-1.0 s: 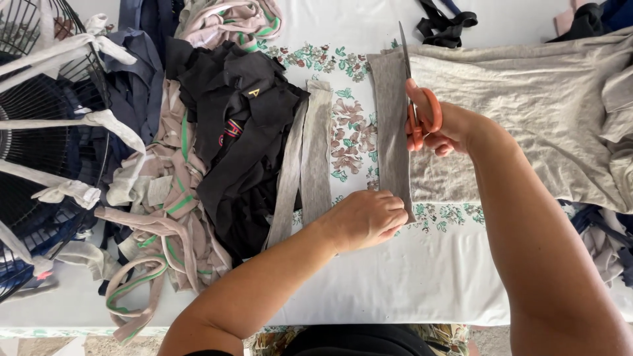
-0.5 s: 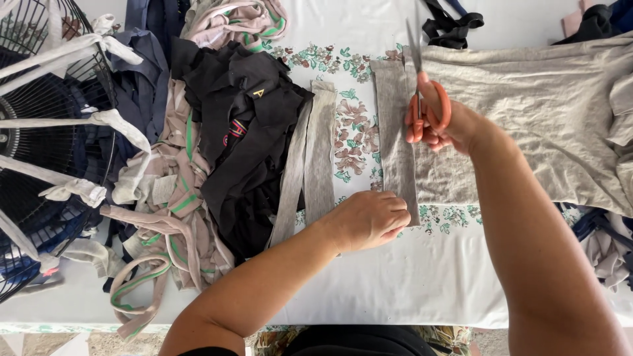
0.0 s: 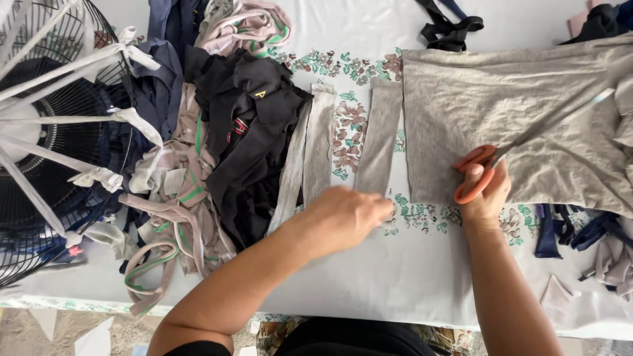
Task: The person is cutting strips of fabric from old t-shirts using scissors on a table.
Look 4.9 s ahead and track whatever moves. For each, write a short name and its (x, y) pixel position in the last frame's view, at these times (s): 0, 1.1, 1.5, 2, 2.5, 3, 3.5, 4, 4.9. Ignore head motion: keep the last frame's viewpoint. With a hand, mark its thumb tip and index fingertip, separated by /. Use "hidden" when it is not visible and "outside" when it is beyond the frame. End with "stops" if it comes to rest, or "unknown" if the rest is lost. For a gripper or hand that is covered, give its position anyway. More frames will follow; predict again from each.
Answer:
orange-handled scissors: (500, 155) (500, 155) (449, 193) (442, 198) (451, 199) (443, 207) (511, 173) (518, 185) (448, 273)
grey t-shirt: (524, 127) (525, 127) (544, 123) (561, 120) (549, 128) (513, 134) (522, 126) (520, 128) (500, 138)
grey fabric strip: (377, 143) (322, 157) stops
black fabric strap: (445, 28) (445, 28) (445, 28) (475, 6) (493, 48) stops
left hand: (377, 214)/(374, 213) (375, 159)/(366, 149) (414, 60)/(407, 45) (495, 53)/(503, 29) (427, 99)/(415, 91) (404, 55)/(390, 44) (452, 141)/(436, 73) (439, 191)/(437, 139) (417, 228)/(418, 221)
right hand: (474, 163)/(470, 163) (484, 159)/(459, 163) (443, 217)/(416, 208) (447, 217)/(415, 219) (455, 223)/(422, 219) (446, 221)/(416, 202) (494, 189)/(469, 185) (491, 203)/(477, 193) (451, 275)/(434, 301)

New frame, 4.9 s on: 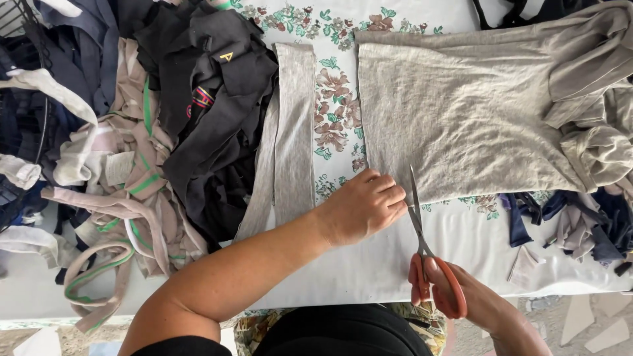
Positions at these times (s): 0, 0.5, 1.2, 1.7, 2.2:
orange-handled scissors: (425, 252) (422, 257) (420, 218) (420, 200) (421, 181)
grey t-shirt: (490, 114) (492, 111) (496, 111) (499, 109) (501, 105)
right hand: (430, 255)/(412, 280) (417, 256)/(422, 293) (420, 223)/(417, 260) (420, 200)/(418, 239) (419, 179)/(416, 213)

